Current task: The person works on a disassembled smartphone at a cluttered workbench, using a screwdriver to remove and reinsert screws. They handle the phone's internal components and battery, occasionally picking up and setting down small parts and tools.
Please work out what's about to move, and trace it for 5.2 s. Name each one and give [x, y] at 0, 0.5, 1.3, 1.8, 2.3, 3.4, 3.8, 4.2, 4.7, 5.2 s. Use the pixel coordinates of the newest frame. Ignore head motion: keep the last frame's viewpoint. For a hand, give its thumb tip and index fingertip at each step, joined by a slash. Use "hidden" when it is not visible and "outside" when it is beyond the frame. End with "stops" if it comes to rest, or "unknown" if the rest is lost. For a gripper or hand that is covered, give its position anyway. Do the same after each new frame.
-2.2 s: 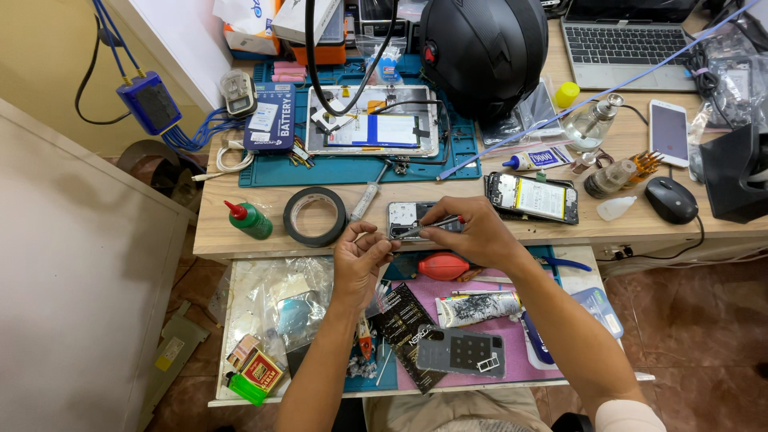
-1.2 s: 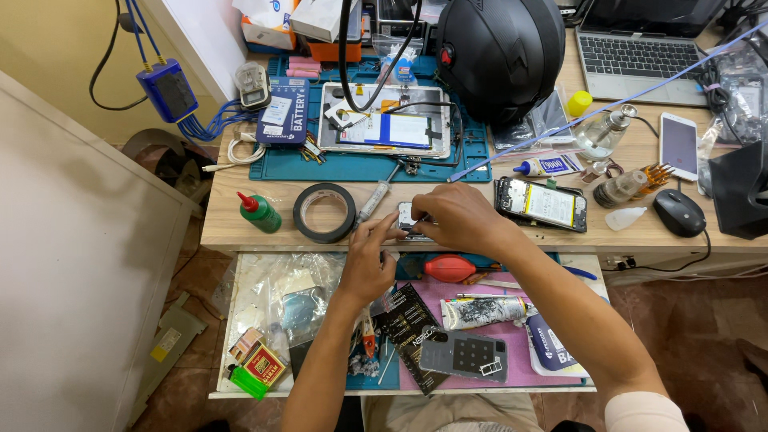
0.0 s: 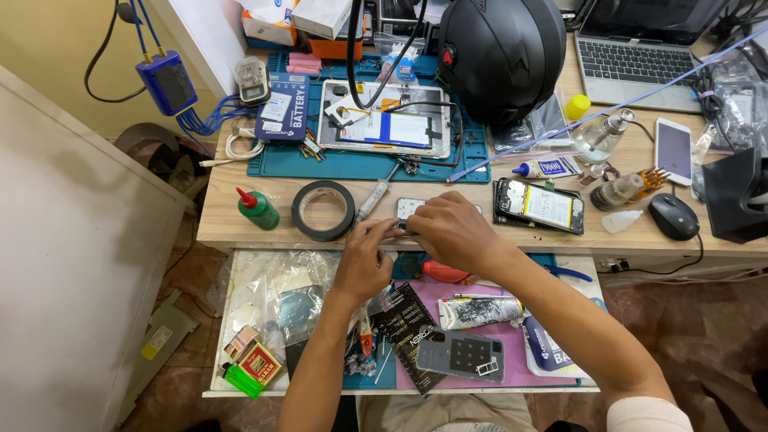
left hand: [379, 255]/[399, 221] [380, 256]/[396, 219] [382, 255]/[394, 216] [394, 235]/[394, 222] [395, 226]/[391, 229] [389, 220]/[391, 223] [396, 219]/[391, 223] [399, 221]/[399, 220] [391, 221]/[391, 221] [392, 225]/[381, 223]
right hand: [416, 237]/[415, 234] [418, 232]/[418, 228] [419, 229]/[418, 225] [423, 229]/[423, 225] [427, 230]/[426, 224] [429, 226]/[431, 222] [430, 228]/[431, 223] [429, 226]/[433, 221] stops

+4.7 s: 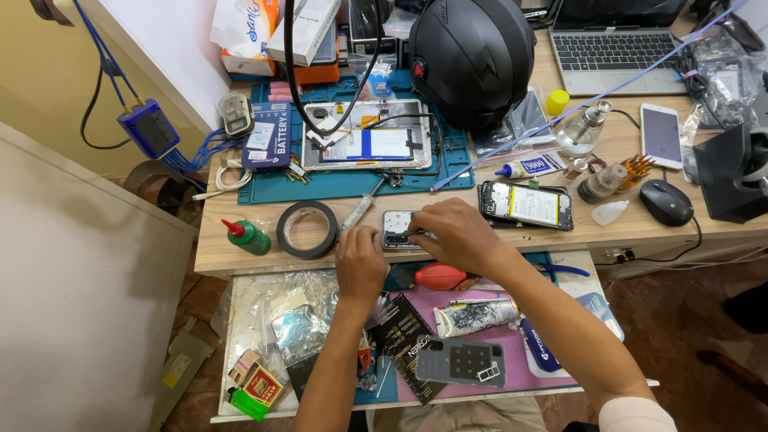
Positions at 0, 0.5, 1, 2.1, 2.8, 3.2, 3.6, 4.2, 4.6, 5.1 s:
metal tweezers: [412, 234] [412, 231] [410, 232] [436, 214] [421, 216] hidden hidden hidden [418, 213] [428, 210]
left hand: [376, 235]/[377, 236] [376, 240]/[365, 239] [369, 239]/[360, 233] [394, 246]/[400, 201] [397, 255]/[403, 204] [397, 255]/[403, 204] [394, 255]/[400, 206] [396, 255]/[400, 210] [398, 230]/[407, 224] [402, 228]/[403, 227]
right hand: [412, 239]/[413, 233] [409, 237]/[407, 229] [406, 238]/[405, 228] [432, 218]/[429, 215] [426, 217]/[422, 216] [419, 221]/[418, 218] [414, 219]/[412, 214] [411, 218]/[418, 213] [424, 220]/[415, 212] [430, 213]/[423, 206]

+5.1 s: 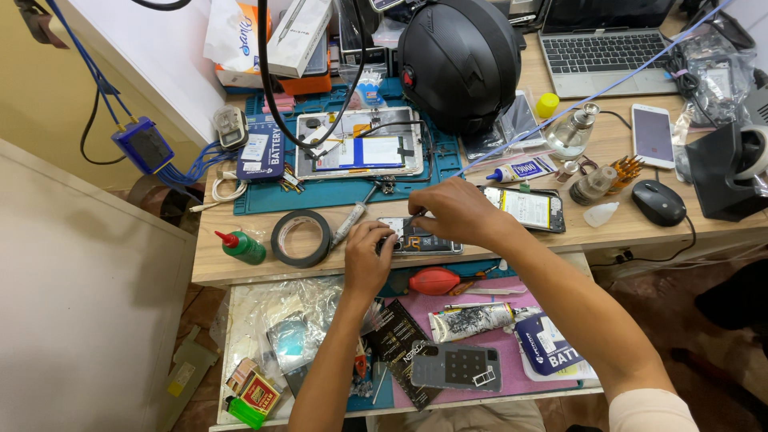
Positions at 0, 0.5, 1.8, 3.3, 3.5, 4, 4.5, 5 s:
metal tweezers: [416, 217] [392, 226] [380, 224] [403, 214] [407, 220] [423, 213] [429, 213] [433, 216]
small black camera cover: hidden [389, 245] [389, 245] [389, 245] [389, 245] [392, 246] [390, 244] [363, 246]
left hand: [394, 235]/[394, 234] [365, 244]/[363, 240] [347, 257]/[350, 239] [366, 256]/[362, 240] [395, 257]/[380, 234] [397, 252]/[388, 236] [393, 251]/[389, 233] [364, 256]/[357, 240]
right hand: [418, 221]/[412, 213] [396, 232]/[390, 229] [382, 229]/[360, 210] [402, 218]/[405, 208] [414, 230]/[406, 227] [422, 199]/[415, 205] [426, 201]/[418, 206] [431, 220]/[425, 208]

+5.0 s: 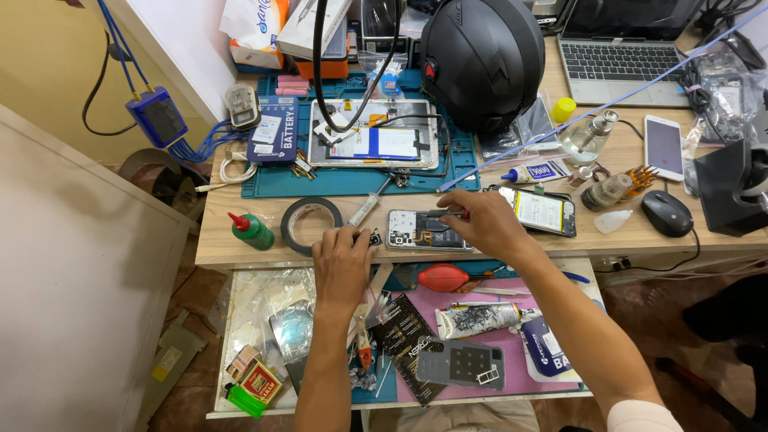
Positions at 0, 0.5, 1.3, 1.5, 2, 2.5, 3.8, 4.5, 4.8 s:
metal tweezers: [450, 212] [438, 219] hidden hidden hidden hidden [433, 212] stops
small black camera cover: [374, 239] [392, 253] [387, 256] [379, 257] [360, 250] [371, 252] stops
left hand: [375, 248]/[369, 232] [396, 264]/[394, 245] [393, 266]/[386, 245] [386, 264]/[377, 239] [367, 257]/[354, 232] [378, 261]/[365, 236] stops
right hand: [448, 216]/[441, 204] [433, 224]/[433, 221] [424, 220]/[403, 204] [426, 221]/[403, 199] [427, 222]/[404, 196] [423, 224]/[412, 198] [431, 220]/[422, 204] stops

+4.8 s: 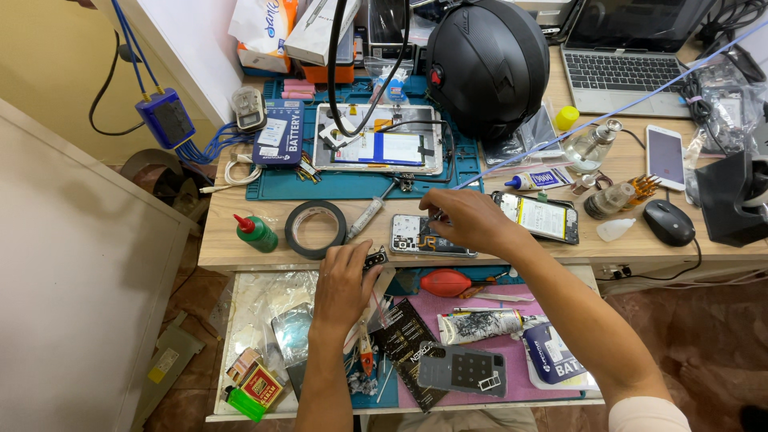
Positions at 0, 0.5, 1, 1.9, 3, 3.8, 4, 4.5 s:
small black camera cover: [376, 258] [375, 258] [395, 248] [409, 240] stops
left hand: [381, 266]/[371, 242] [380, 267]/[371, 241] [401, 256]/[393, 241] [411, 249]/[407, 236] [412, 247]/[410, 236] stops

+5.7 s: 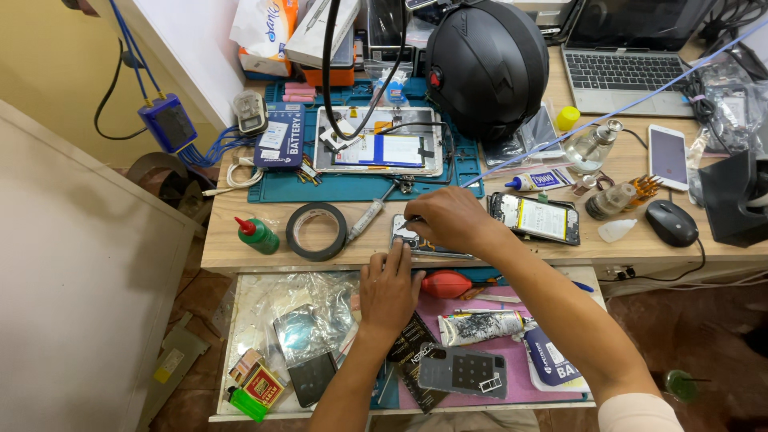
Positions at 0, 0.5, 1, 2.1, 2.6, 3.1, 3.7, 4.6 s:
metal tweezers: [410, 221] [408, 225] hidden hidden hidden hidden [417, 223] [426, 245]
left hand: [424, 272]/[407, 246] [422, 273]/[407, 247] [424, 272]/[404, 248] [433, 279]/[412, 246] [435, 275]/[411, 239] [436, 273]/[410, 244] [379, 250]/[378, 251] [383, 251]/[372, 241]
right hand: [412, 226]/[410, 220] [411, 229]/[411, 228] [394, 233]/[396, 214] [391, 221]/[408, 214] [394, 229]/[393, 215] [399, 228]/[403, 216] [422, 227]/[422, 221] [425, 249]/[425, 240]

